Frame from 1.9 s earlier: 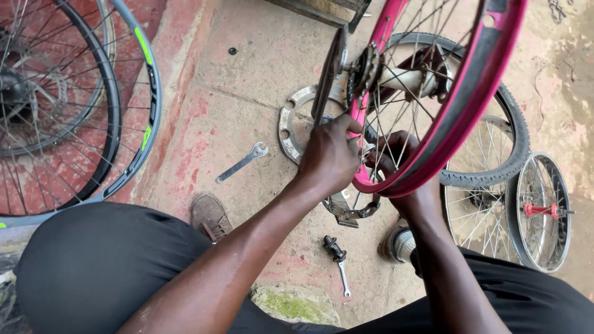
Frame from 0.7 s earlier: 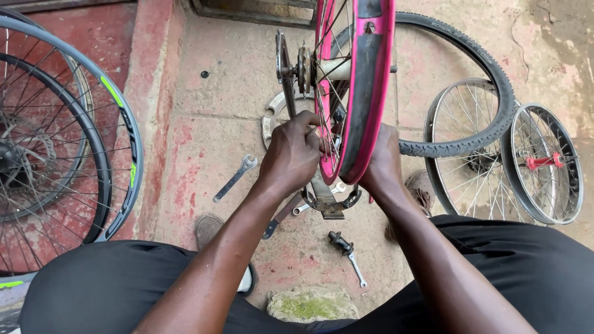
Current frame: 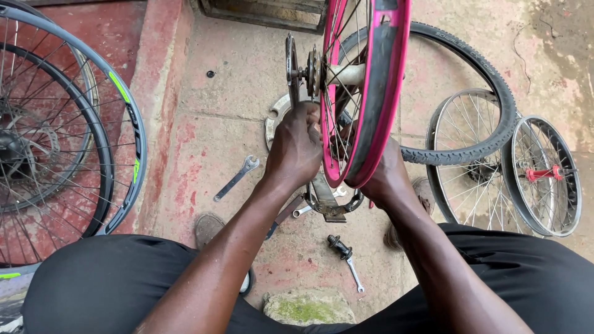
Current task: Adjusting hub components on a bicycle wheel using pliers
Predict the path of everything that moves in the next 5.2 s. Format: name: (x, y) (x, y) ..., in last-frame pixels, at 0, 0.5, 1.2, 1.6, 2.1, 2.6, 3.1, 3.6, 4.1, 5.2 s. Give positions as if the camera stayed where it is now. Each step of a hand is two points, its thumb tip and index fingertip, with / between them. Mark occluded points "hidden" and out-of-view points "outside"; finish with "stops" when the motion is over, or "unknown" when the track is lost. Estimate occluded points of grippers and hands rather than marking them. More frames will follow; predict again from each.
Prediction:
pink bicycle wheel: (360, 76) (361, 76) (362, 76) (361, 76) (362, 76) (365, 75) (369, 69) (372, 70) (371, 70) (358, 71)
left hand: (311, 126)/(319, 113) (310, 126)/(324, 107) (316, 100)/(333, 63) (303, 120)/(329, 114) (309, 121)/(326, 104) (334, 135)/(334, 129) (330, 131)/(333, 129) (331, 128)/(332, 131) (330, 132)/(333, 133) (329, 136)/(331, 132)
right hand: (336, 146)/(343, 148) (370, 128)/(368, 130) (374, 128)/(373, 134) (365, 137)/(361, 128) (371, 131)/(364, 133) (356, 153)/(361, 148) (339, 160)/(347, 151) (342, 154)/(352, 138) (351, 138)/(350, 132) (360, 129)/(354, 131)

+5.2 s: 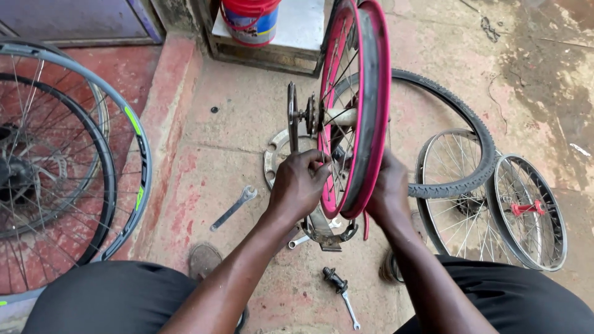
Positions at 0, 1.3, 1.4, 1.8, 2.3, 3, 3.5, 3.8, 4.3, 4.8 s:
left hand: (327, 170)/(329, 167) (332, 163)/(318, 154) (333, 161)/(316, 155) (330, 154)/(320, 164) (331, 157)/(327, 171) (330, 159)/(327, 170) (324, 173)/(324, 170) (319, 187)/(320, 175) (328, 185)/(325, 183) (323, 170)/(328, 177)
right hand: (355, 165)/(349, 167) (344, 178)/(348, 177) (343, 179)/(346, 179) (337, 183)/(339, 179) (339, 187)/(342, 184) (333, 191)/(338, 188) (335, 189)/(340, 185) (333, 190)/(338, 185) (324, 191)/(331, 186) (336, 182)/(339, 179)

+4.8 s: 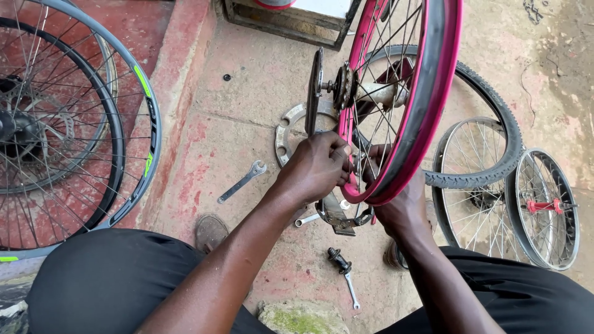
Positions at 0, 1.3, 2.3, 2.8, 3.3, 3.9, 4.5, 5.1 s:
left hand: (347, 149)/(351, 156) (353, 143)/(346, 140) (351, 153)/(354, 142) (351, 154)/(352, 146) (348, 152)/(352, 145) (351, 144)/(357, 147) (349, 141)/(352, 146) (353, 146)/(358, 148)
right hand: (360, 162)/(363, 159) (367, 167)/(367, 161) (364, 163)/(362, 154) (366, 174)/(370, 161) (364, 162)/(364, 153) (351, 163)/(355, 158) (349, 162)/(355, 162) (346, 166)/(351, 168)

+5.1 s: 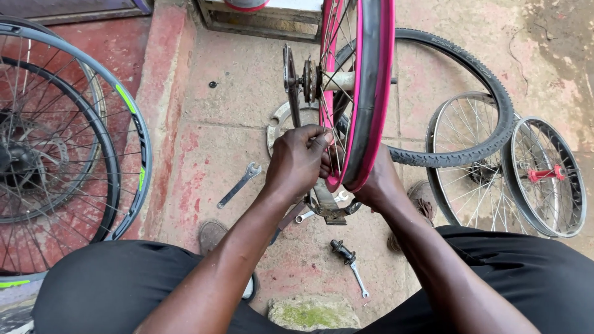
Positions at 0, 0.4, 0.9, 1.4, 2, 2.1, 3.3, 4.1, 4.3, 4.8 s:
round silver spoke wrench: hidden hidden hidden hidden hidden hidden hidden hidden (413, 121) (418, 153)
left hand: (326, 136)/(333, 138) (328, 137)/(332, 142) (327, 140)/(331, 143) (324, 141)/(333, 142) (326, 138)/(332, 141) (329, 139)/(335, 141) (326, 136)/(329, 137) (328, 136)/(329, 141) (282, 95)/(318, 117) (310, 121)/(316, 130)
right hand: (324, 157)/(331, 159) (332, 162)/(339, 166) (333, 168)/(349, 179) (331, 161)/(341, 172) (329, 168)/(340, 176) (329, 163)/(339, 175) (334, 167)/(345, 166) (388, 130)/(385, 116) (422, 118)/(419, 106) (420, 120)/(412, 143)

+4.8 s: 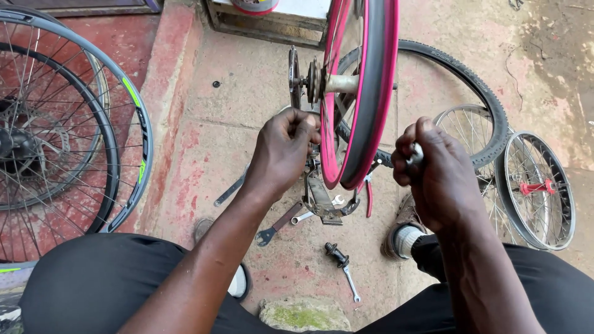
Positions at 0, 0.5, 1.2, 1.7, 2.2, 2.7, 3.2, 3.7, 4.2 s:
left hand: (312, 119)/(318, 128) (310, 166)/(316, 153) (316, 171)/(316, 155) (301, 154)/(301, 143) (299, 157)/(303, 147) (318, 133)/(321, 115) (300, 107)/(313, 117) (305, 121)/(306, 126) (311, 117)/(315, 126)
right hand: (418, 122)/(409, 144) (355, 170)/(375, 165) (353, 171)/(372, 175) (354, 169)/(374, 175) (352, 175)/(372, 180) (368, 174)/(376, 168) (358, 192)/(373, 178) (346, 195)/(369, 187) (349, 193)/(358, 185)

